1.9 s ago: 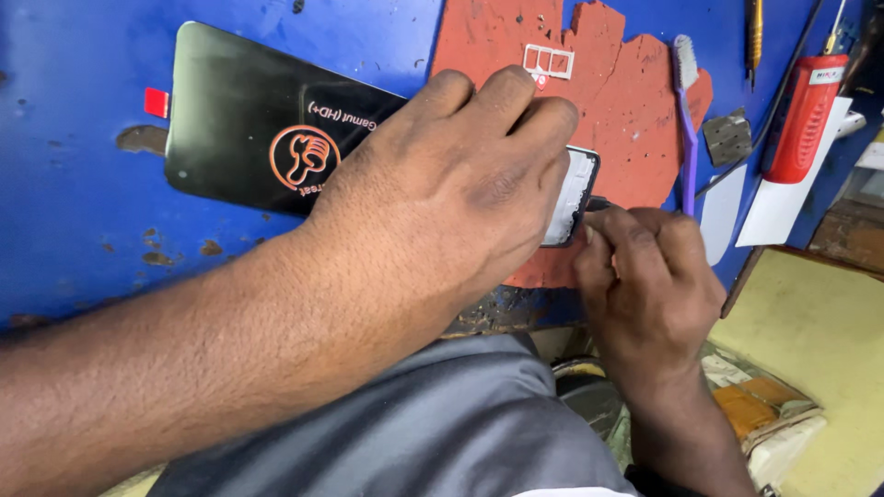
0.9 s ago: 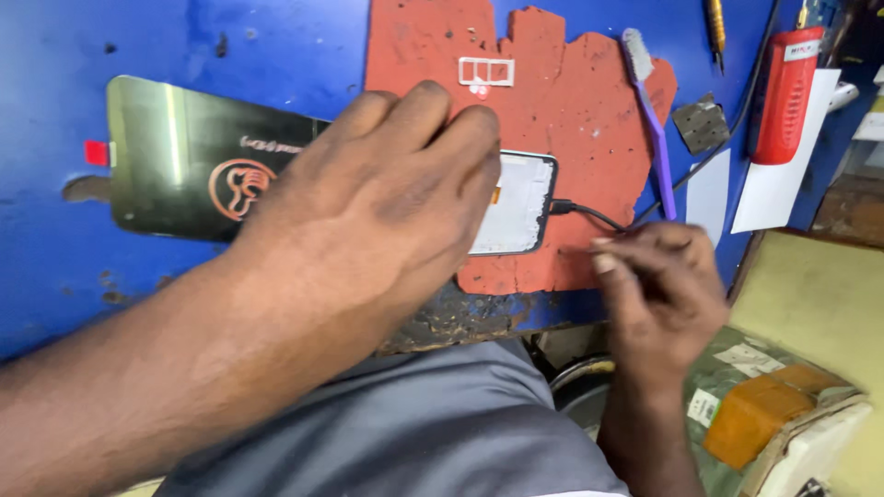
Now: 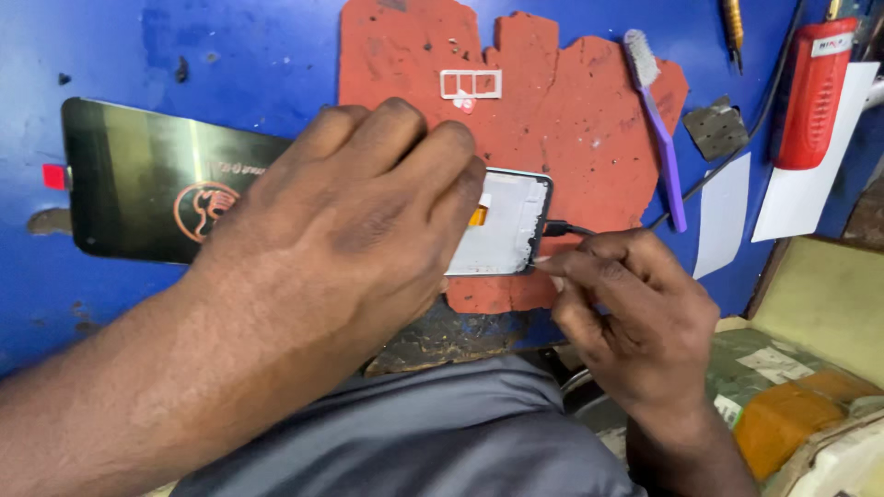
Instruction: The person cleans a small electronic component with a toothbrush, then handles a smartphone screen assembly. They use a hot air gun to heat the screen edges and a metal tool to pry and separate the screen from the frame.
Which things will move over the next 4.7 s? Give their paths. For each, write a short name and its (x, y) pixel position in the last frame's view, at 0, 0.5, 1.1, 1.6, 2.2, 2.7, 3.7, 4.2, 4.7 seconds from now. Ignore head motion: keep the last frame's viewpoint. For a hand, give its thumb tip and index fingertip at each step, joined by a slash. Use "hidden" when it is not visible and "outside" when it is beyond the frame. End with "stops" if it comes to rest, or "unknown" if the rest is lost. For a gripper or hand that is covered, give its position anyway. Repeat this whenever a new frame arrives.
smartphone frame: (486, 224) (491, 225) (491, 224) (492, 201) (496, 201) (504, 194) (506, 189) (506, 191) (514, 187)
black replacement screen with orange logo: (186, 186) (189, 186) (190, 183) (186, 213) (201, 231) (227, 241) (225, 243) (219, 252) (217, 222)
small thin metal blade: (539, 265) (532, 266) (588, 243) (569, 271) (587, 236) (575, 226) (577, 218) (576, 213) (596, 218)
black charging cable: (573, 229) (573, 229) (573, 229) (611, 192) (626, 178) (632, 157) (630, 157) (630, 157) (624, 172)
left hand: (413, 245)/(443, 165) (422, 239)/(420, 203) (425, 234)/(417, 205) (442, 267)/(453, 148) (436, 277)/(468, 153) (458, 278)/(479, 145) (449, 266)/(473, 146) (432, 246)/(464, 142) (432, 238)/(478, 146)
right hand: (567, 276)/(555, 256) (547, 283)/(544, 254) (615, 244)/(621, 229) (589, 276)/(599, 259) (593, 253)/(606, 236) (585, 240)/(594, 231) (583, 233)/(598, 220) (589, 241)/(592, 214) (614, 225)/(622, 209)

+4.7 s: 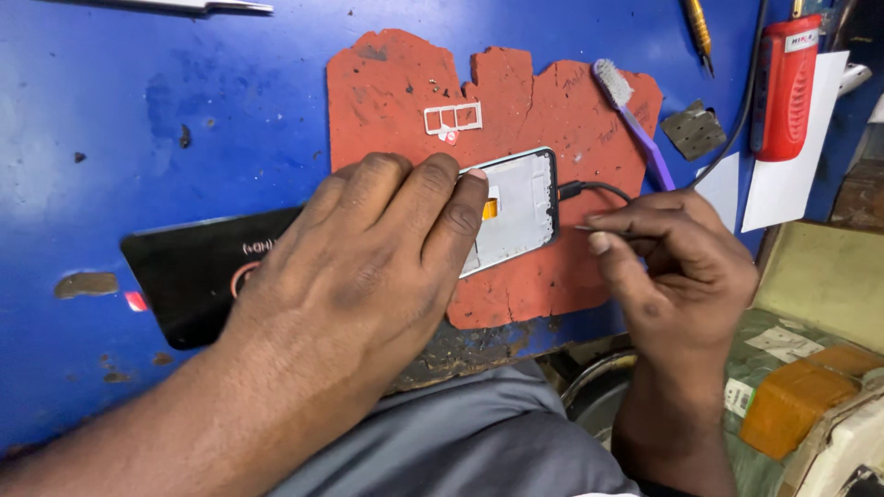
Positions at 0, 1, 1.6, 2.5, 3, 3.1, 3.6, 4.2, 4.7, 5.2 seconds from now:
smartphone frame: (500, 214) (501, 211) (500, 217) (471, 232) stops
black replacement screen with orange logo: (228, 273) (223, 269) (221, 272) (197, 225) (203, 222) (203, 222) (208, 220) (211, 204) (210, 207) (207, 214)
small thin metal blade: (584, 228) (560, 229) (561, 236) (553, 257) stops
purple toothbrush: (638, 135) (638, 135) (638, 135) (638, 135) (641, 243) (597, 267) (567, 267) (568, 263) (538, 193) (563, 279)
black charging cable: (605, 186) (604, 220) stops
left hand: (428, 267)/(463, 179) (427, 264)/(463, 190) (422, 265)/(464, 182) (413, 299)/(474, 182) (410, 301)/(468, 181) (418, 308)/(476, 179) (423, 307)/(474, 178) (411, 303)/(476, 179) stops
right hand: (603, 233)/(608, 217) (583, 233)/(576, 226) (573, 245)/(575, 228) (607, 230)/(631, 218) (630, 246)/(654, 229) (600, 276)/(621, 262) (624, 277)/(604, 268) (604, 252)/(588, 249) (600, 222)/(575, 189) (622, 306)/(597, 289)

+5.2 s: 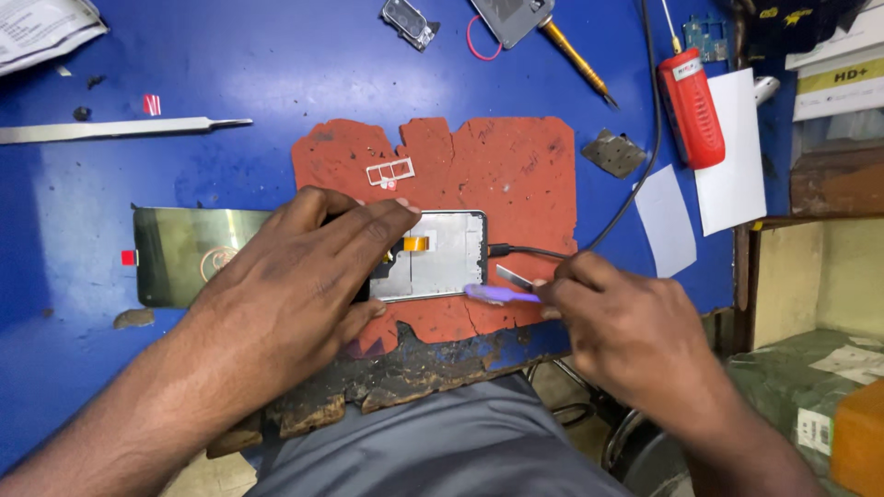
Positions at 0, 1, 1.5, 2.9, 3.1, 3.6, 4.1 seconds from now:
smartphone frame: (412, 258) (410, 256) (413, 258) hidden (386, 314) (394, 282) (432, 227)
black replacement screen with orange logo: (210, 255) (203, 252) (208, 252) (376, 260) (368, 224) (387, 149) (445, 120)
small thin metal blade: (515, 277) (510, 277) (549, 274) hidden hidden hidden hidden
purple toothbrush: (532, 297) (606, 194) stops
left hand: (379, 320)/(405, 207) (363, 308)/(397, 212) (347, 297)/(395, 219) (367, 353)/(356, 226) (346, 326)/(223, 201) (357, 331)/(324, 236) (386, 238)/(314, 144)
right hand: (575, 310)/(548, 296) (519, 288)/(522, 275) (550, 273)/(570, 272) (441, 327)/(407, 211) (445, 307)/(442, 185) (432, 259)/(465, 145) (467, 216)/(536, 109)

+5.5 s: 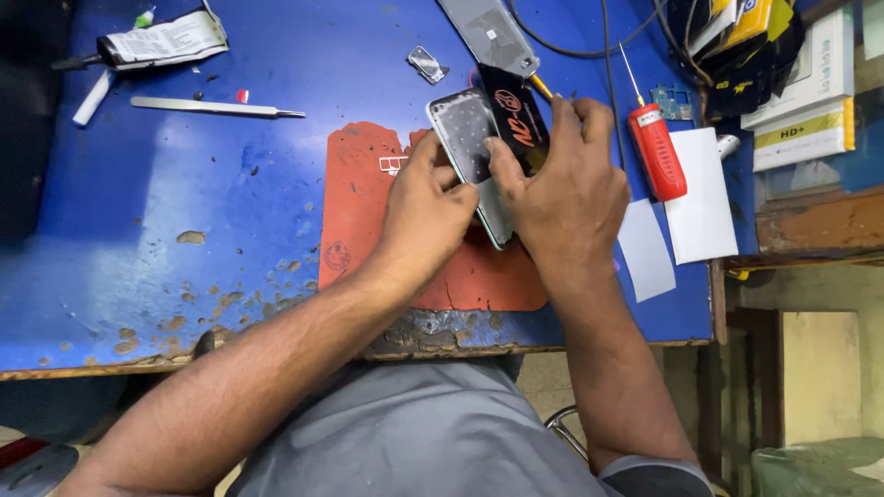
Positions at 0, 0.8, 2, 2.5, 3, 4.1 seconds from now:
smartphone frame: (478, 166) (465, 177) (460, 169) stops
small thin metal blade: hidden (514, 204) (453, 196) (450, 216) (451, 233) (449, 245)
left hand: (468, 191)/(463, 139) (444, 179)/(441, 126) (449, 260)/(436, 161) (448, 259)/(431, 157) (448, 259)/(429, 158) (441, 260)/(430, 161)
right hand: (491, 142)/(560, 94) (525, 212)/(533, 193) (472, 210)/(465, 190) (470, 222)/(460, 207) (470, 241)/(460, 222) (470, 260)/(456, 236)

